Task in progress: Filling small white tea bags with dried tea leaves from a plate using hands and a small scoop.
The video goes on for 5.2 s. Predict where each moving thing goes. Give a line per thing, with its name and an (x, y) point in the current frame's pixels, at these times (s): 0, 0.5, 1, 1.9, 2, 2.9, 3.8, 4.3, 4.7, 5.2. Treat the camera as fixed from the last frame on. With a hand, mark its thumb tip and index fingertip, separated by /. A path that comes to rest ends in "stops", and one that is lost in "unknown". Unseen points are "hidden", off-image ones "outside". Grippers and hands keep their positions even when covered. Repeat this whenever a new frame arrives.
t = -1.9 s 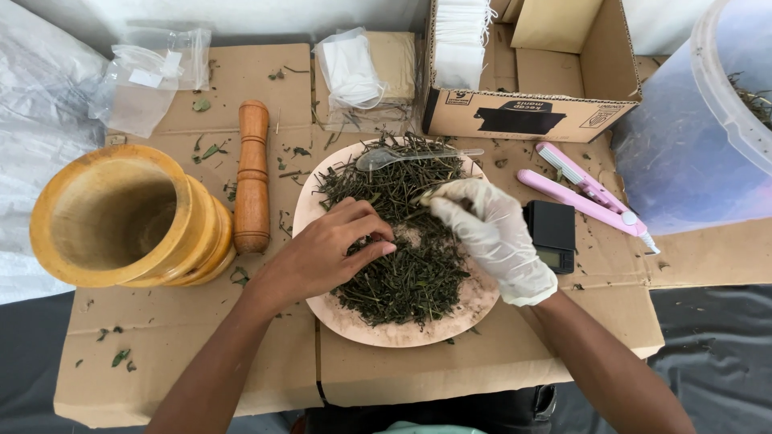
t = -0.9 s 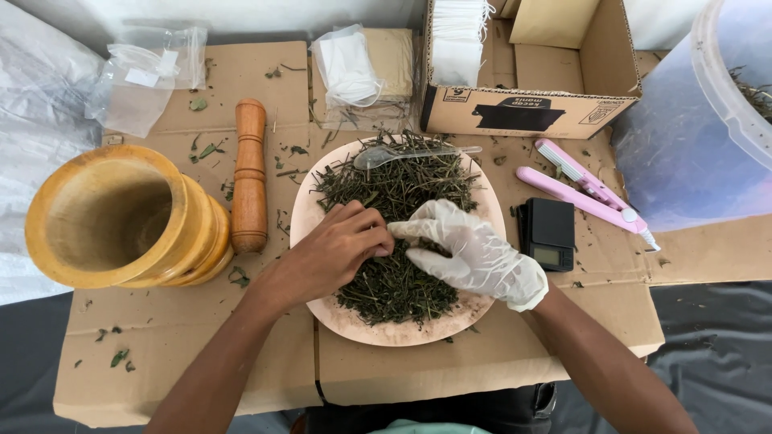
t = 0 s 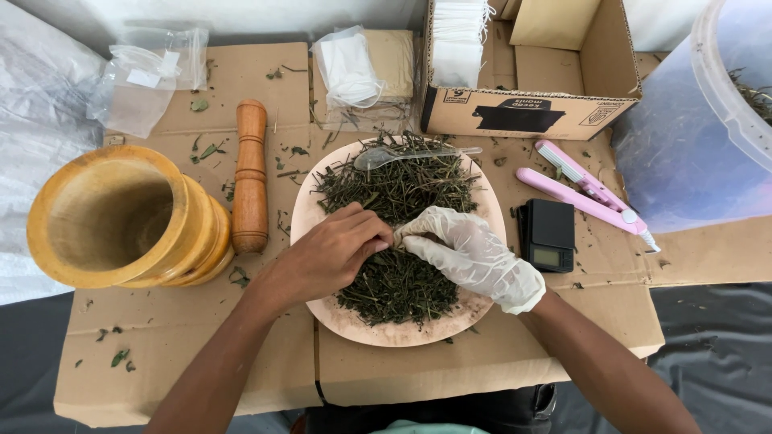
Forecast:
left hand: (386, 243)/(383, 251) (390, 242)/(395, 242) (385, 242)/(386, 244) (382, 251)/(385, 256) (383, 251)/(384, 255) (393, 254)/(395, 257) (373, 306)/(386, 281) (376, 293)/(385, 292) (386, 262)/(382, 266) (390, 249)/(392, 254)
right hand: (406, 244)/(397, 237) (403, 245)/(402, 236) (440, 189)/(444, 184) (410, 239)/(400, 227) (400, 256)/(394, 240) (461, 180)/(474, 144) (444, 190)/(468, 152) (447, 190)/(455, 164) (409, 233)/(398, 217) (399, 263)/(391, 250)

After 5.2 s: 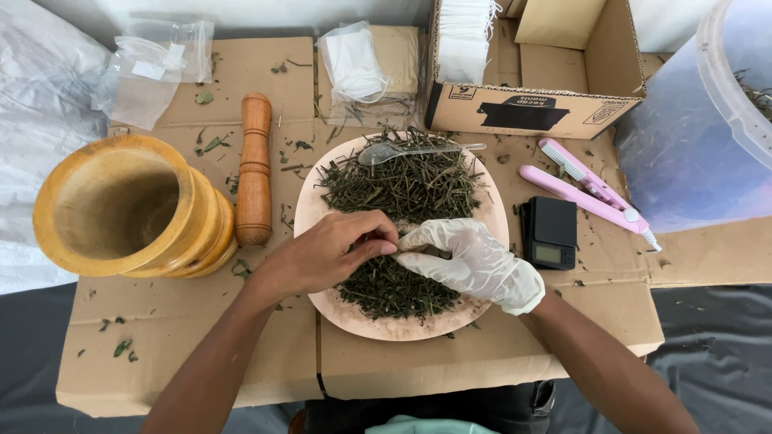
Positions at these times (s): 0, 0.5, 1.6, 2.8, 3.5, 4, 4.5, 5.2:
thin dried tea stem: (397, 248) (400, 233) (415, 198) hidden hidden hidden hidden hidden
left hand: (394, 244)/(396, 250) (387, 232)/(399, 230) (395, 230)/(399, 217) (405, 298)/(405, 285) (410, 295)/(405, 289) (414, 282)/(404, 287) (413, 277)/(408, 281) (408, 275)/(411, 276)
right hand: (403, 258)/(395, 246) (407, 242)/(401, 231) (423, 214)/(417, 203) (429, 306)/(425, 288) (427, 280)/(422, 278) (431, 297)/(417, 274) (433, 285)/(417, 274) (432, 278)/(427, 270)

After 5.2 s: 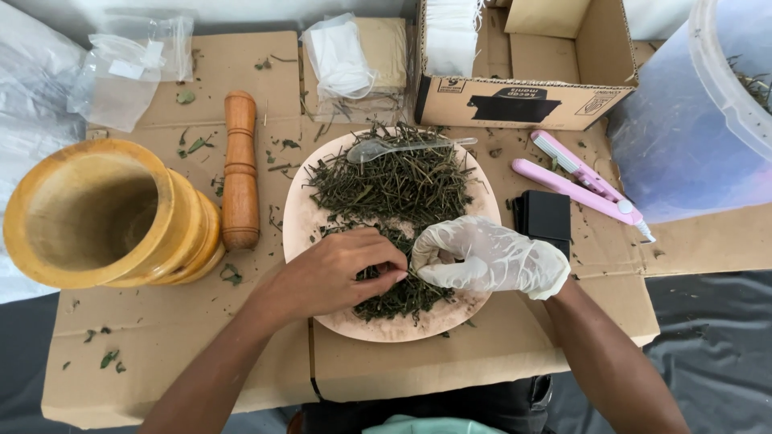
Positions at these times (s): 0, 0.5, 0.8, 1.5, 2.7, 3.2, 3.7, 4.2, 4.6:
thin dried tea stem: (411, 274) (416, 276) (416, 274) (421, 276) (418, 260) (407, 241) (400, 225) hidden hidden
left hand: (402, 275)/(404, 275) (403, 269)/(410, 267) (403, 269)/(407, 269) (400, 265)/(404, 271) (398, 261)/(405, 257) (401, 243)/(412, 238) (394, 230)/(402, 218) (391, 244)/(391, 246) (395, 251)/(389, 255)
right hand: (426, 277)/(421, 269) (425, 277)/(422, 267) (424, 271)/(419, 262) (426, 262)/(412, 246) (422, 251)/(410, 236) (408, 251)/(407, 236) (409, 241)/(410, 225) (453, 178)/(463, 153) (415, 258)/(406, 244)

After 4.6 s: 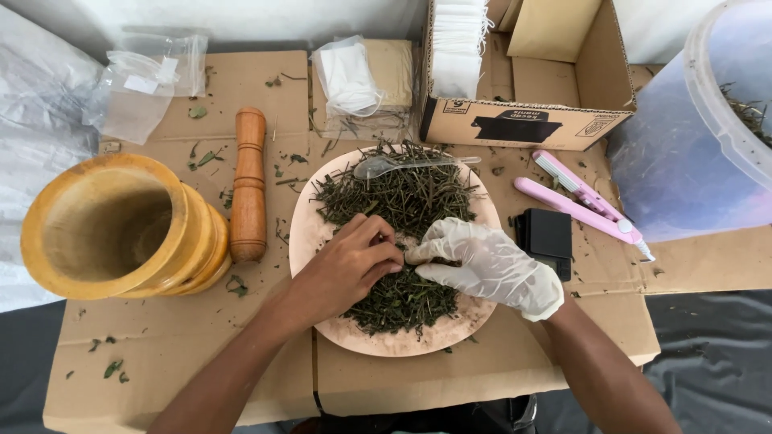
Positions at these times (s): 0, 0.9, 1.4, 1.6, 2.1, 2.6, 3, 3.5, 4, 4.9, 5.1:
left hand: (399, 264)/(394, 268) (401, 254)/(403, 251) (405, 278)/(403, 273) (403, 276)/(402, 274) (405, 275)/(402, 276) (395, 261)/(394, 266) (403, 261)/(399, 264) (408, 283)/(403, 277) (406, 278)/(403, 279) (401, 266)/(403, 265) (397, 263)/(399, 265)
right hand: (420, 271)/(411, 257) (432, 225)/(424, 210) (426, 271)/(424, 261) (427, 269)/(428, 265) (426, 269)/(431, 267) (429, 270)/(427, 266) (422, 258)/(420, 248) (453, 198)/(457, 180) (427, 267)/(424, 255) (432, 246)/(433, 243) (452, 206)/(454, 199)

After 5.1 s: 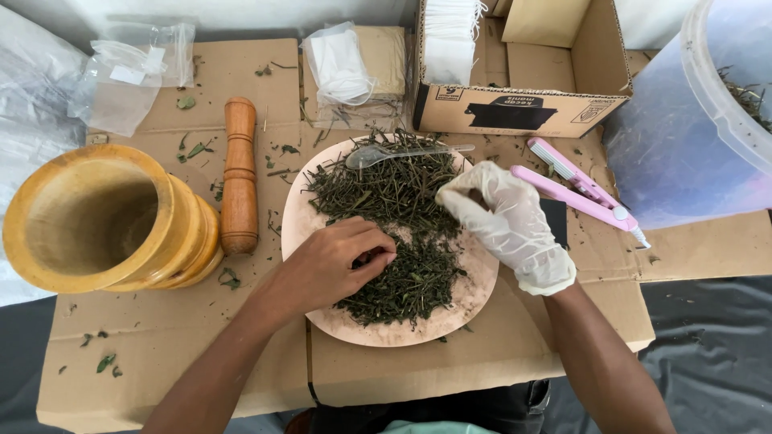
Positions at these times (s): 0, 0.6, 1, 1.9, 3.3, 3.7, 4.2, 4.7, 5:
left hand: (390, 254)/(391, 256) (415, 300)/(407, 287) (412, 290)/(406, 283) (404, 276)/(394, 282) (402, 285)/(387, 277) (401, 260)/(391, 266) (391, 240)/(392, 228) (368, 206)/(366, 205) (349, 193)/(349, 194)
right hand: (444, 195)/(446, 188) (424, 282)/(411, 258) (424, 275)/(416, 263) (422, 274)/(410, 263) (416, 283)/(405, 272) (420, 259)/(405, 244) (438, 204)/(434, 190) (464, 163)/(467, 142) (463, 152)/(474, 128)

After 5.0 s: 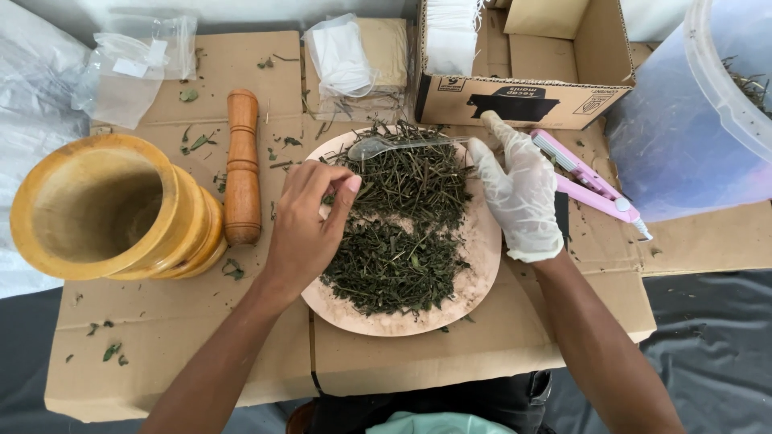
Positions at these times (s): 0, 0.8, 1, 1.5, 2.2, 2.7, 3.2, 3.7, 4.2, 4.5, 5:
clear plastic spoon: (403, 145) (394, 134) (360, 164) (343, 132) (345, 153) stops
left hand: (354, 181)/(354, 183) (360, 179)/(378, 191) (339, 158)/(372, 164) (330, 161)/(335, 153) (329, 158)/(345, 141) (389, 234)/(398, 227) (391, 239)/(400, 236) (366, 230)/(392, 239) (369, 232)/(388, 246) (370, 231)/(397, 233) (377, 221)/(397, 223)
right hand: (468, 142)/(478, 118) (453, 133)/(457, 122) (416, 175)/(411, 160) (445, 158)/(444, 141) (431, 205)/(419, 190) (425, 241)/(420, 227) (434, 226)/(427, 216) (429, 246)/(417, 232) (437, 241)/(428, 228) (433, 229)/(424, 215) (427, 235)/(422, 217)

